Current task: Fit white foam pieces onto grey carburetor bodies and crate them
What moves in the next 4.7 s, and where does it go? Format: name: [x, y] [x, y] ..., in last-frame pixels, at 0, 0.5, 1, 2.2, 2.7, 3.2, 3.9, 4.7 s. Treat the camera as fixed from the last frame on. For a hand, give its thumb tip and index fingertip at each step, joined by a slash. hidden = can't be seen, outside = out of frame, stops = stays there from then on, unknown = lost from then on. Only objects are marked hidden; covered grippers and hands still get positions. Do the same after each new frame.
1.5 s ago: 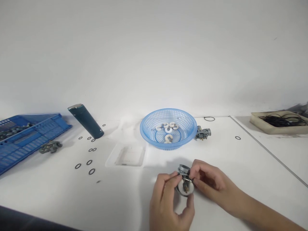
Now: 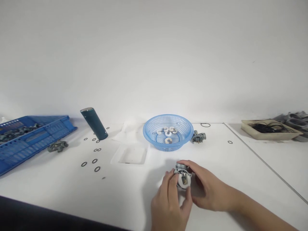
translucent plastic tray: [130, 155] [130, 155] [130, 155] [130, 155] [130, 155] [128, 160] [123, 164] [129, 165]
left hand: [181, 187]/[178, 176] [181, 188]/[180, 176] [181, 189]/[174, 171] unknown
right hand: [191, 197]/[178, 164] [184, 191]/[178, 166] [183, 190]/[179, 162] unknown

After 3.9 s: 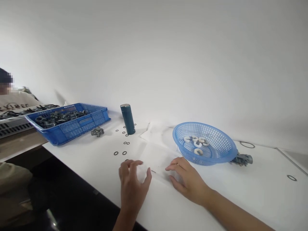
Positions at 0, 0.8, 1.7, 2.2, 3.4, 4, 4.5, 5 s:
translucent plastic tray: [154, 164] [160, 167] [157, 171] [158, 170] [161, 159] stops
left hand: [148, 169]/[142, 164] [142, 169]/[144, 162] [140, 168]/[141, 163] [141, 166]/[141, 163] [102, 133]/[94, 132] unknown
right hand: [174, 176]/[168, 171] [169, 179]/[160, 174] [167, 187]/[165, 189] [167, 190]/[168, 193] unknown

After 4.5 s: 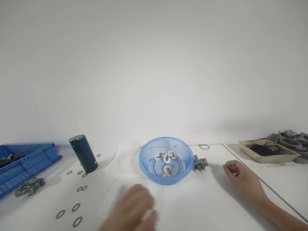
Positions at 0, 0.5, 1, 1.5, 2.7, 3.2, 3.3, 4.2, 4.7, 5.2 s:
grey carburetor body: [200, 164] [200, 161] [200, 193] [187, 217] [190, 210] [194, 217] stops
white U-shaped foam piece: hidden hidden hidden hidden hidden hidden hidden hidden [166, 164] [162, 151]
left hand: [148, 215]/[147, 222] [210, 173]/[206, 158] [203, 193]/[199, 191] [192, 226]/[188, 212] outside/[196, 201] outside/[196, 204] outside/[196, 206] [159, 158]/[161, 156] [169, 170]/[167, 166] [169, 153]/[163, 157]
right hand: [224, 168]/[226, 169] [220, 163]/[225, 168] [213, 176]/[217, 179] [189, 206]/[197, 212] [196, 196]/[201, 203] [200, 202]/[205, 209] [199, 202]/[204, 209] [197, 200]/[200, 208] [197, 204]/[200, 208] [197, 202]/[200, 207]

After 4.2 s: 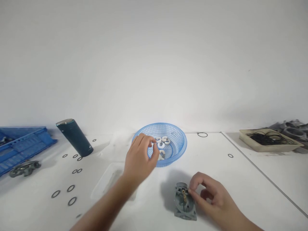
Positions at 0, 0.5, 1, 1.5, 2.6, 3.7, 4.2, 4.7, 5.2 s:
white U-shaped foam piece: hidden [161, 151] [157, 139] [178, 189] [181, 196] [182, 196] [183, 194] [169, 185] [174, 193]
left hand: [153, 145]/[154, 144] [163, 156]/[161, 152] [164, 141]/[157, 144] [188, 203]/[181, 183] [184, 201]/[178, 189] [176, 190]/[176, 191] [178, 190]/[180, 179] [166, 186]/[173, 187] [174, 201]/[181, 184]
right hand: [189, 187]/[191, 194] [189, 191]/[191, 194] [189, 189]/[191, 193] [191, 191]/[192, 195] stops

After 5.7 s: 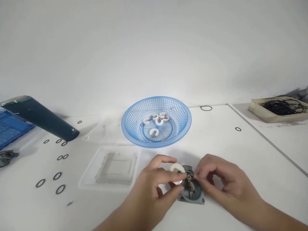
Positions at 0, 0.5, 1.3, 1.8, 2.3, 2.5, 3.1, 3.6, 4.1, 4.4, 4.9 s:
white U-shaped foam piece: [177, 173] [171, 168] [170, 170] [182, 183] [183, 183] [183, 182] [190, 186] [192, 188] [188, 186] stops
left hand: [178, 189]/[190, 179] [175, 180]/[181, 172] [176, 181]/[172, 163] [189, 191]/[180, 178] [190, 199]/[181, 180] [188, 195]/[181, 186] [194, 199]/[192, 191] [202, 210]/[193, 196] [204, 211]/[196, 184] [198, 208]/[196, 183] [198, 204]/[190, 173]

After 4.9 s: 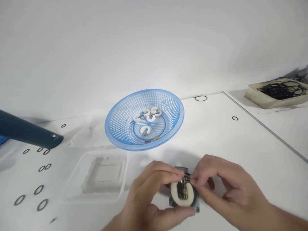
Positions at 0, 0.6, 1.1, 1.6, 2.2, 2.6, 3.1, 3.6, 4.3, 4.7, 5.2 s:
white U-shaped foam piece: [182, 194] [184, 194] [185, 195] [185, 194] [185, 196] [185, 196] [185, 194] [185, 196] [185, 199] [185, 199] [186, 202]
left hand: [193, 211]/[182, 178] [189, 210]/[183, 181] [192, 213]/[184, 182] [195, 209]/[183, 178] [193, 208]/[185, 181] [196, 210]/[184, 179] [190, 204]/[182, 178] [188, 203]/[184, 181] [187, 200]/[187, 188] [192, 206]/[184, 185] [200, 220]/[183, 186]
right hand: [197, 179]/[201, 190] [195, 179]/[200, 188] [193, 177]/[199, 186] [191, 175]/[197, 181] [190, 175]/[194, 178] [189, 175]/[195, 182] [190, 175]/[196, 185] [190, 175]/[195, 184] [190, 177]/[198, 188] [188, 176]/[195, 187] [189, 178]/[195, 189]

